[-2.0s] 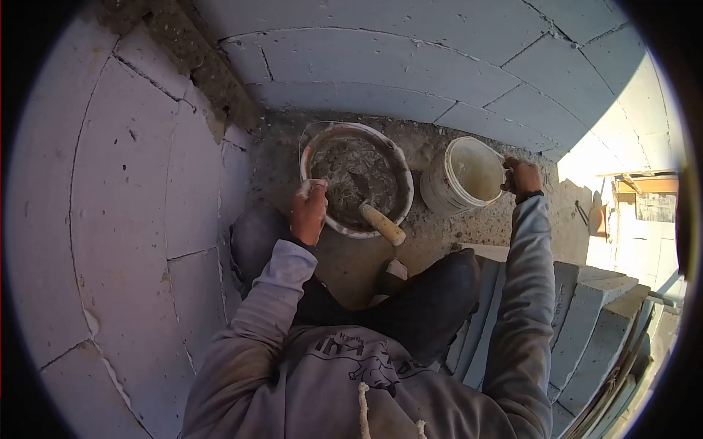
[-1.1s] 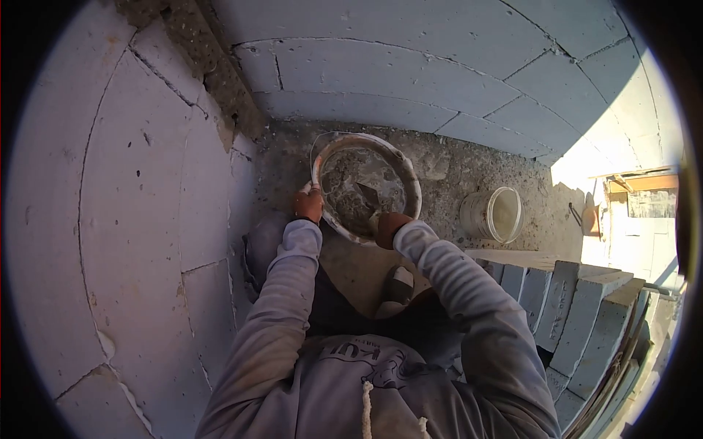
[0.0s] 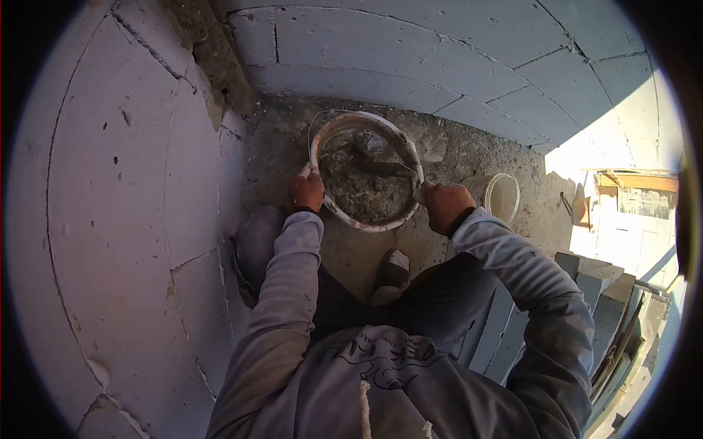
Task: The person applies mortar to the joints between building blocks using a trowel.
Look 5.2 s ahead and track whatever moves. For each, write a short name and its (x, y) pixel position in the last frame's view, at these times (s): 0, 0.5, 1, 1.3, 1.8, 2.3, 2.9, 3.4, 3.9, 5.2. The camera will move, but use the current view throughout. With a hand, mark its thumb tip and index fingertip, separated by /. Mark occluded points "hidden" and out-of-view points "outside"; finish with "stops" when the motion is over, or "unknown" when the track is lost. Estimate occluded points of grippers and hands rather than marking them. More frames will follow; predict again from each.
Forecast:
steel trowel with wooden handle: (404, 176) (403, 214) (379, 188) (388, 183) (434, 162) (408, 215) (378, 202) (405, 190) (390, 188) (359, 186)
left hand: (313, 169)/(311, 163) (315, 171)/(308, 168) (314, 171)/(308, 164) (322, 166)/(317, 167) (317, 168)/(317, 171) (323, 200)/(322, 198) (323, 185)/(319, 185) (325, 183)/(326, 183) (322, 187)/(324, 186) (322, 190)/(324, 190)
right hand: (433, 206)/(434, 195) (401, 223)/(399, 225) (377, 172)/(377, 175) (386, 167)/(386, 171) (453, 195)/(457, 192) (409, 223)/(405, 223) (385, 209)/(384, 216) (420, 218)/(422, 196) (412, 217)/(407, 204) (373, 217)/(371, 209)

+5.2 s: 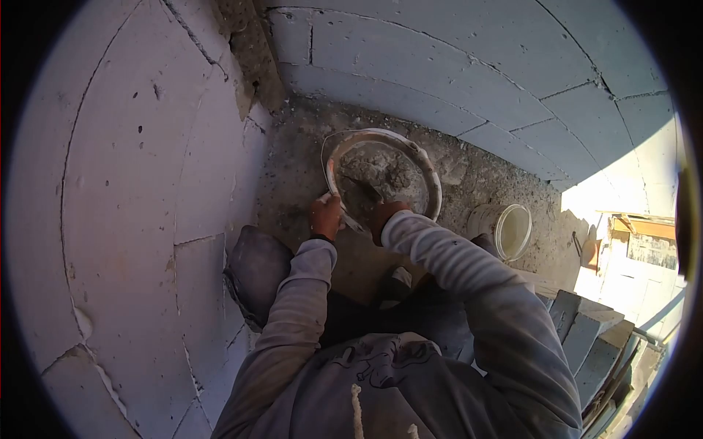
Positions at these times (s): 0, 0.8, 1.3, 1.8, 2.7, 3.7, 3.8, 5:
steel trowel with wooden handle: (373, 198) (416, 173) (382, 192) (383, 198) (396, 216) (389, 193) (397, 198) (409, 176)
left hand: (336, 195)/(339, 195) (337, 192)/(340, 200) (336, 194)/(338, 202) (334, 192)/(336, 200) (334, 194)/(332, 202) (338, 174)/(336, 180) stops
right hand: (383, 230)/(382, 222) (424, 212)/(433, 202) (383, 225)/(389, 216) (389, 232)/(396, 223) (401, 234)/(401, 230) (384, 209)/(386, 209) (391, 214)/(398, 211) (423, 209)/(425, 194)

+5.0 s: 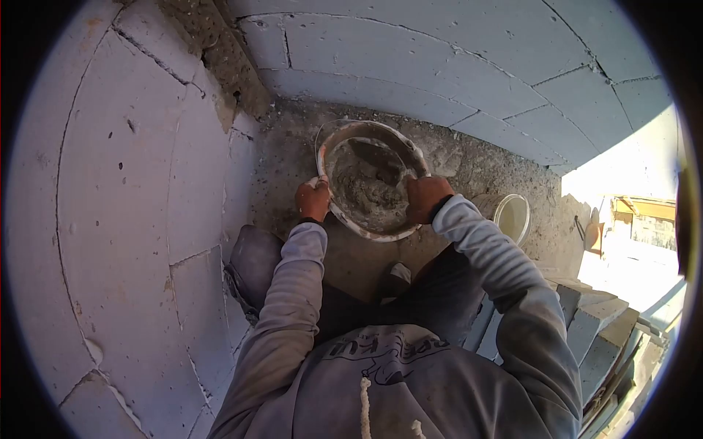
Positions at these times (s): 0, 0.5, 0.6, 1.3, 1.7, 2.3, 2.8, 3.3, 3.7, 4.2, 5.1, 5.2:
steel trowel with wooden handle: (398, 176) (394, 218) (390, 216) (374, 216) (410, 213) (405, 218) (429, 222) (412, 200) (569, 158) outside (423, 186) (405, 193)
left hand: (323, 178)/(327, 185) (325, 179)/(329, 183) (325, 178)/(330, 182) (317, 191)/(320, 191) (285, 235)/(285, 224) (211, 343)/(205, 327) (188, 339)/(174, 319) (192, 352)/(178, 337) (205, 339)/(191, 326) (217, 335)/(204, 316) (233, 322)/(217, 304) (236, 326)/(220, 307)
right hand: (413, 209)/(415, 192) (414, 247)/(418, 236) (406, 244)/(413, 232) (375, 240)/(379, 244) (407, 242)/(408, 238) (400, 251)/(404, 240) (420, 252)/(411, 237) (411, 222)/(397, 207) (570, 162)/(565, 145) outside (418, 210)/(424, 203) (402, 217)/(403, 207)

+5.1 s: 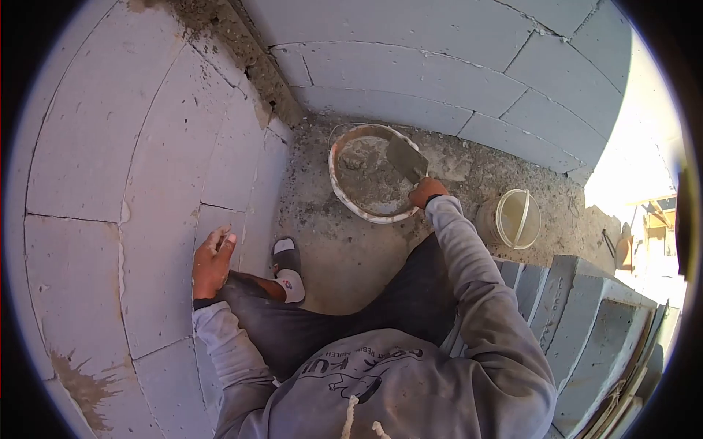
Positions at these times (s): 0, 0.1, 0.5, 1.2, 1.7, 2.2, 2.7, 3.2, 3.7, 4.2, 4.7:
steel trowel with wooden handle: (416, 173) (405, 184) (388, 204) (601, 18) (239, 24) (394, 166) (401, 174) (381, 204) (378, 206) (401, 165) (412, 191)
left hand: (231, 237)/(225, 230) (232, 240)/(227, 231) (230, 238)/(224, 229) (227, 239)/(221, 231) (231, 234)/(226, 225) (230, 235)/(224, 224) (232, 244)/(226, 234) (235, 235)/(230, 224) (240, 234)/(232, 225) (252, 219)/(249, 207) (250, 250)/(243, 232)
right hand: (411, 193)/(420, 190) (402, 205)/(405, 197) (385, 211)/(386, 219) outside (259, 59)/(262, 32) (387, 204)/(400, 199) (397, 189)/(405, 188) (383, 219)/(383, 223) (371, 218)/(368, 220) (402, 192)/(407, 185) (399, 210)/(408, 217)

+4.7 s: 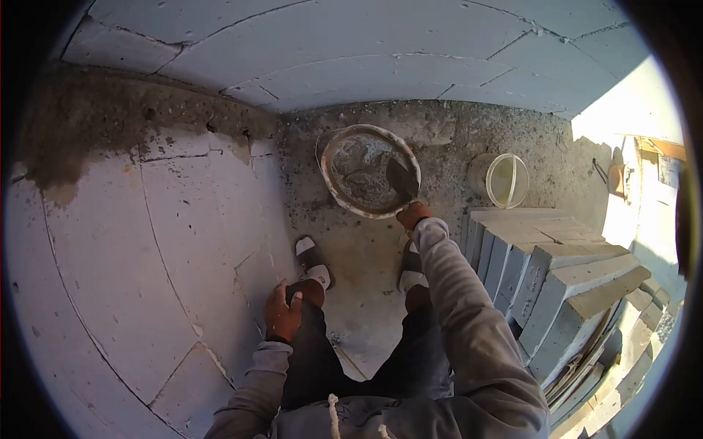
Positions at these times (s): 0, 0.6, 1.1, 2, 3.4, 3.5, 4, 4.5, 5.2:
steel trowel with wooden handle: (408, 191) (376, 198) (397, 198) (388, 207) (387, 185) (389, 185) (229, 180) (236, 171) (224, 169)
left hand: (296, 296)/(283, 282) (314, 314)/(296, 299) (311, 312)/(295, 298) (312, 320)/(297, 304) (313, 313)/(297, 299) (311, 313)/(296, 299) (302, 321)/(293, 306) (295, 327)/(288, 312) (296, 328)/(289, 313)
right hand: (400, 215)/(408, 214) (380, 219)/(382, 220) (386, 226)/(385, 224) (379, 235)/(388, 228) (377, 211)/(375, 205) (368, 209)/(369, 205) (211, 226)/(226, 208) (216, 191)/(222, 194) (202, 201)/(215, 191)

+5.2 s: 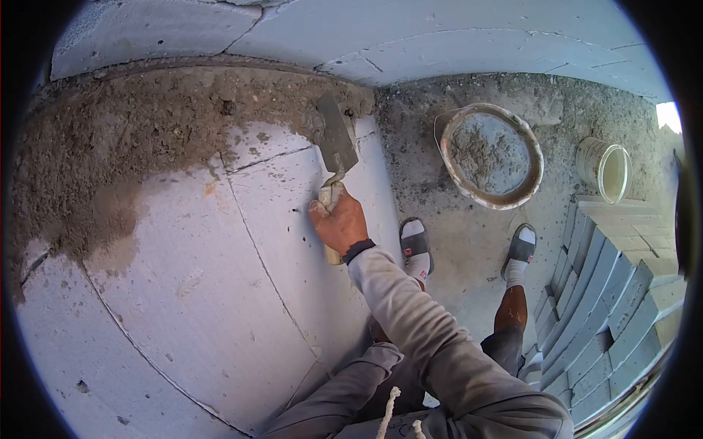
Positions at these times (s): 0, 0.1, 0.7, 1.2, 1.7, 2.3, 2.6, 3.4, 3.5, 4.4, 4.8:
steel trowel with wooden handle: (339, 165) (332, 171) (486, 182) (361, 184) (361, 131) (281, 150) (296, 187) (290, 148) (267, 169) (519, 161) (499, 175)
left hand: (412, 330)/(405, 312) (413, 330)/(405, 313) (419, 315)/(407, 299) (420, 323)/(406, 305) (415, 315)/(399, 300) (414, 316)/(399, 302) (414, 317)/(399, 303) (415, 316)/(401, 302) (415, 320)/(402, 303) (426, 313)/(409, 299) (426, 314)/(410, 301)
right hand: (316, 206)/(329, 192) (312, 221)/(326, 201) (446, 205)/(452, 199) (330, 239)/(345, 214) (370, 162)/(377, 165) (322, 190)/(335, 163) (325, 223)/(325, 208) (325, 185)/(336, 163) (316, 203)/(323, 179) (529, 189)/(536, 174) (507, 193)/(510, 190)

